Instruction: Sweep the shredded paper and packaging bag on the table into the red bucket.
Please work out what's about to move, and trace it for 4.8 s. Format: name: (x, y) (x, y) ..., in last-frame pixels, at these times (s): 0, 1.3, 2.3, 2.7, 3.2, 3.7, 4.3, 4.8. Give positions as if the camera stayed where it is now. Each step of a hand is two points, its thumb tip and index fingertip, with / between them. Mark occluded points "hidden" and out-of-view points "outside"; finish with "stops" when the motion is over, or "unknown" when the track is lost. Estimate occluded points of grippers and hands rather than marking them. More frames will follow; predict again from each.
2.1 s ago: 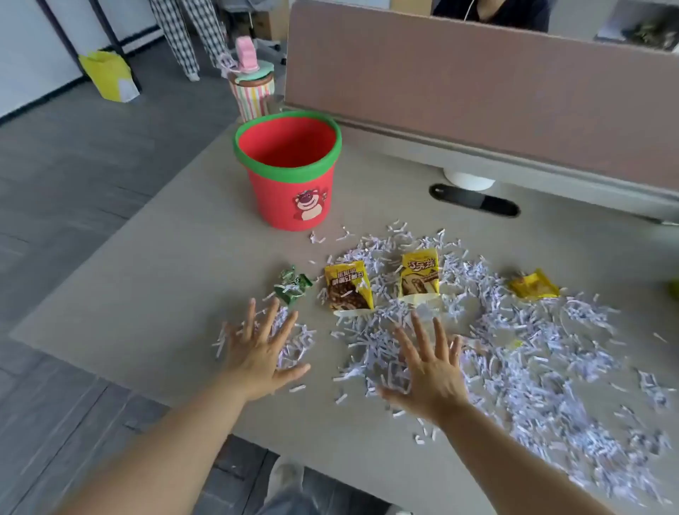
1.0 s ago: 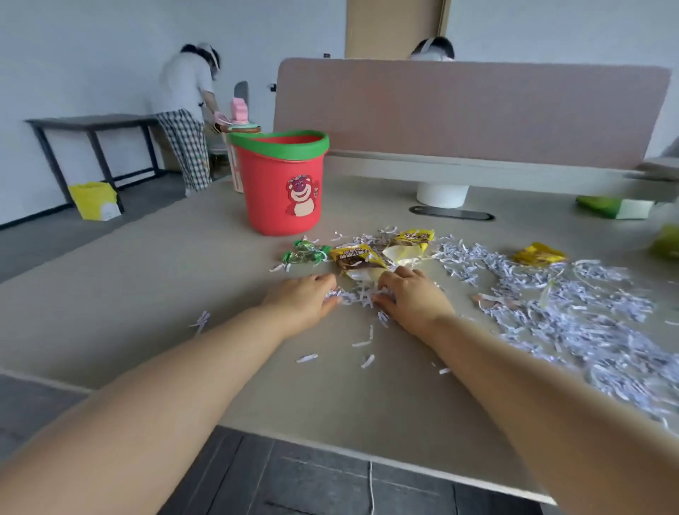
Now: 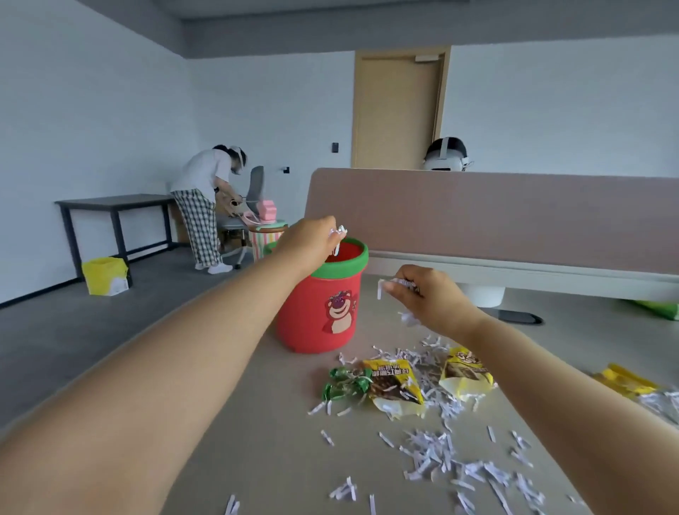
handful of shredded paper: (399, 287) (306, 216) hidden hidden hidden hidden hidden hidden
left hand: (342, 229)/(327, 237) (279, 291)/(276, 286) (261, 286)/(263, 267) (258, 290)/(262, 269) (258, 299)/(269, 253) (271, 447)/(261, 401) outside/(360, 447) (359, 456)/(332, 371)
right hand: (384, 280)/(399, 291) (292, 208)/(313, 221) (294, 257)/(286, 252) (291, 264)/(296, 256) (319, 251)/(297, 242) (368, 358)/(351, 354) outside/(420, 461) (376, 456)/(381, 367)

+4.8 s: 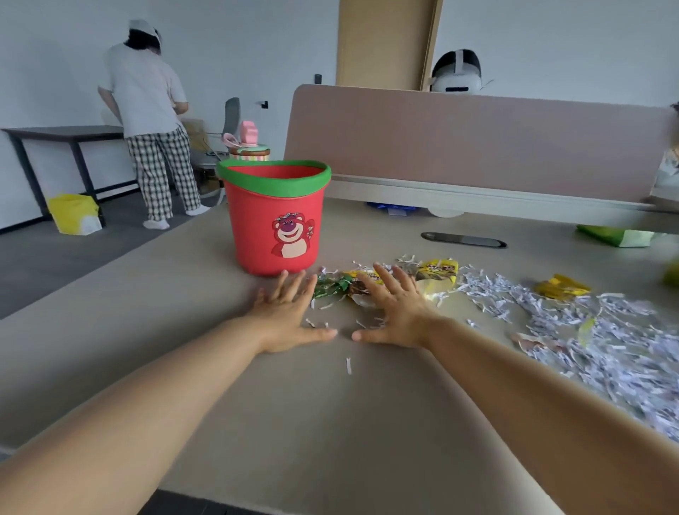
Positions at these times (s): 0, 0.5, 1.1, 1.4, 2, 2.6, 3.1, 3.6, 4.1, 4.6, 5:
green candy wrapper: (333, 287) (350, 288) (345, 291) (336, 252) (292, 160) hidden hidden hidden hidden hidden hidden
yellow and brown snack packet: (364, 284) (381, 286) (392, 302) (383, 258) (348, 161) (342, 161) (314, 131) hidden hidden hidden hidden
left hand: (339, 335)/(316, 274) (358, 306)/(355, 283) (351, 295)/(330, 297) (340, 256)/(320, 265) (303, 163)/(283, 167) (290, 168)/(285, 175) (278, 155)/(262, 176) (244, 171)/(237, 178) (243, 168)/(238, 179) (249, 169)/(245, 173) (337, 285)/(333, 255)
right hand: (353, 336)/(360, 270) (370, 311)/(373, 280) (383, 306)/(391, 313) (384, 243)/(405, 260) (355, 133)/(369, 158) (348, 132)/(362, 159) (321, 99)/(328, 126) (253, 150)/(268, 171) (266, 176)/(273, 170) (289, 155)/(280, 149) (370, 254)/(372, 237)

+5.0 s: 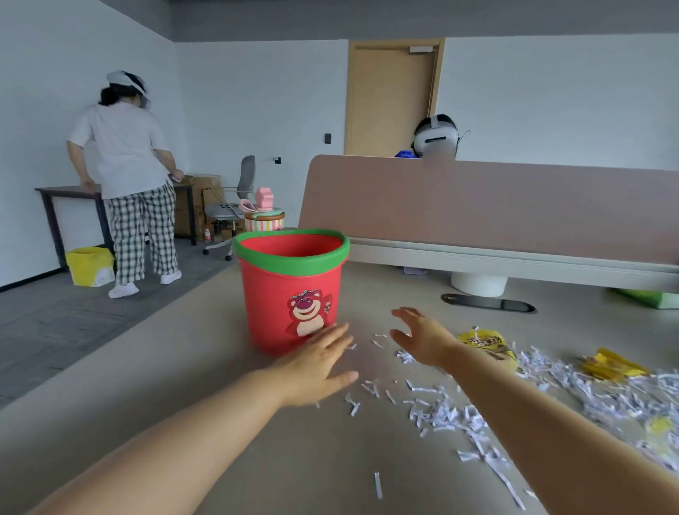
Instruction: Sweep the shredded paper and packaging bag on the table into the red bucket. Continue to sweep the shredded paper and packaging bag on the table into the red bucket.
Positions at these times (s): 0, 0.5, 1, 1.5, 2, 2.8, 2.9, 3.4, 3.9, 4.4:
pile of shredded paper: (615, 404) (615, 404) (615, 404) (615, 404) outside (463, 425) stops
handful of shredded paper: (446, 416) (446, 416) (476, 453) (487, 462) (517, 472) (507, 416) (500, 414) (363, 244) hidden hidden
handful of shredded paper: hidden hidden hidden hidden hidden (539, 417) (532, 415) (408, 262) (353, 223) (337, 218)
left hand: (358, 370)/(352, 331) (383, 362)/(372, 330) (426, 477)/(409, 392) outside/(415, 402) outside/(517, 420) (514, 416)/(490, 412) (507, 405)/(480, 409) (369, 232)/(350, 256) (329, 238)/(315, 248) (307, 226)/(317, 248)
right hand: (391, 330)/(393, 309) (402, 348)/(393, 333) (459, 426)/(430, 414) outside/(531, 449) outside/(591, 473) (529, 415)/(533, 412) (525, 409)/(532, 416) (399, 242)/(406, 265) (348, 196)/(350, 217) (331, 190)/(332, 209)

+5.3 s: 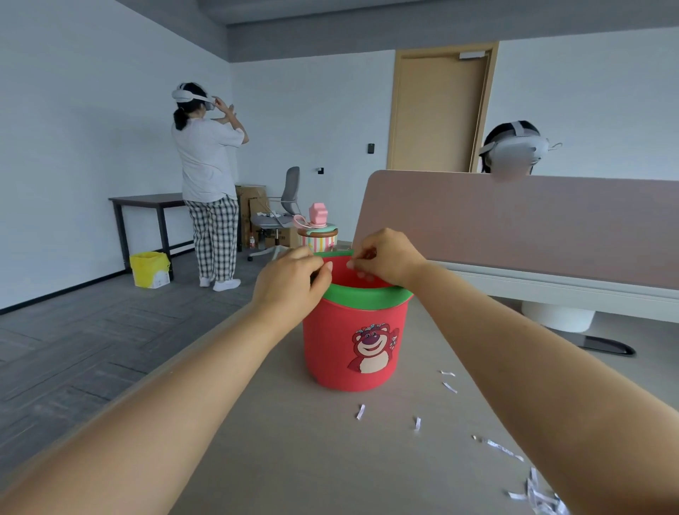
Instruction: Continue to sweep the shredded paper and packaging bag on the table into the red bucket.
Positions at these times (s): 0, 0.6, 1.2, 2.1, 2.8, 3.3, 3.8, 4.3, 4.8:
yellow ice cream packet: (602, 409) (602, 409) (602, 409) (602, 409) (602, 409) (577, 382) (631, 438) (623, 436) (471, 256)
left hand: (329, 261)/(313, 280) (327, 259)/(317, 274) (414, 461)/(387, 406) outside/(560, 514) (567, 484)/(523, 382) (538, 424)/(523, 371) (597, 469)/(576, 427) (581, 412)/(554, 431) (415, 207)/(403, 238)
right hand: (348, 260)/(350, 267) (373, 253)/(354, 250) (488, 406)/(474, 379) outside outside/(623, 404) (559, 438)/(553, 384) (617, 470)/(610, 445) (625, 427)/(646, 458) (473, 236)/(491, 268)

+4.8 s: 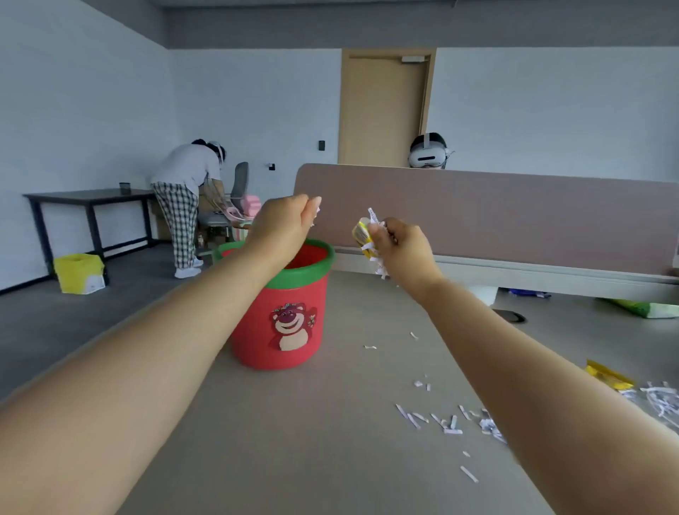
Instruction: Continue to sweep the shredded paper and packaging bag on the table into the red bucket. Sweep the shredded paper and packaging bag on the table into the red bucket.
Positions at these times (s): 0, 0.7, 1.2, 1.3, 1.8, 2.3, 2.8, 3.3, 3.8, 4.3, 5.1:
yellow ice cream packet: (365, 236) (279, 204) hidden hidden hidden hidden hidden hidden hidden hidden hidden
pile of shredded paper: (658, 404) (658, 404) (658, 404) (658, 404) (658, 404) (658, 404) (658, 404) (658, 404) (658, 404) (658, 404) (651, 439)
left hand: (317, 193)/(309, 222) (264, 240)/(248, 253) (231, 241)/(229, 253) (230, 242)/(232, 251) (240, 244)/(251, 244) (395, 317)/(401, 306) (435, 353)/(432, 336) (401, 360)/(399, 344) (396, 403)/(389, 366) (565, 505)/(518, 412) (628, 470)/(598, 373)
right hand: (368, 219)/(380, 245) (287, 193)/(297, 214) (284, 238)/(269, 251) (294, 247)/(270, 251) (296, 234)/(283, 233) (459, 311)/(446, 307) (482, 346)/(478, 326) (446, 358)/(439, 343) (500, 434)/(475, 423) (674, 490)/(668, 445) (647, 486)/(676, 400)

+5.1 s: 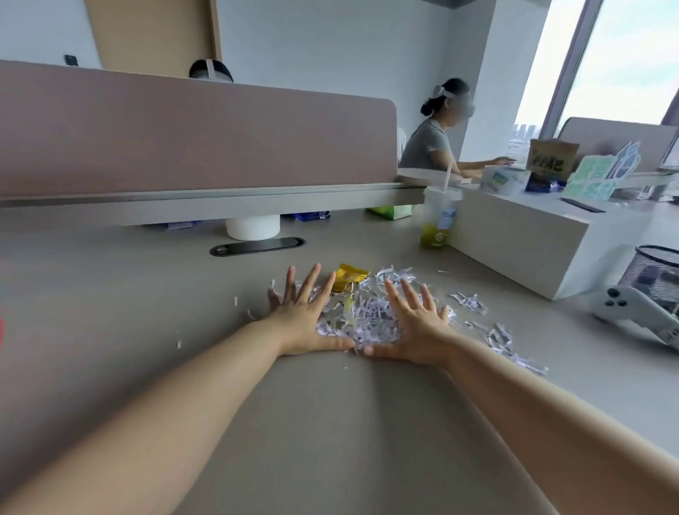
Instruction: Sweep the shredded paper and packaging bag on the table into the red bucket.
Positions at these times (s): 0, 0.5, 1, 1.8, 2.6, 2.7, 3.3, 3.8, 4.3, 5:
small yellow wrapper: (349, 278) (365, 282) hidden hidden hidden hidden hidden hidden hidden hidden
clear plastic wrapper: hidden hidden (301, 268) (64, 181) outside outside outside outside outside hidden
pile of shredded paper: (371, 313) (354, 314) (338, 292) (123, 197) outside outside outside outside outside hidden
handful of shredded paper: hidden (333, 318) (277, 312) outside hidden hidden hidden hidden hidden hidden
left hand: (352, 346)/(335, 273) (341, 323)/(326, 315) (280, 310)/(256, 327) outside outside outside outside outside outside outside
right hand: (362, 353)/(383, 278) (361, 332)/(364, 312) (316, 304)/(345, 303) (70, 195)/(101, 213) outside outside outside outside outside outside

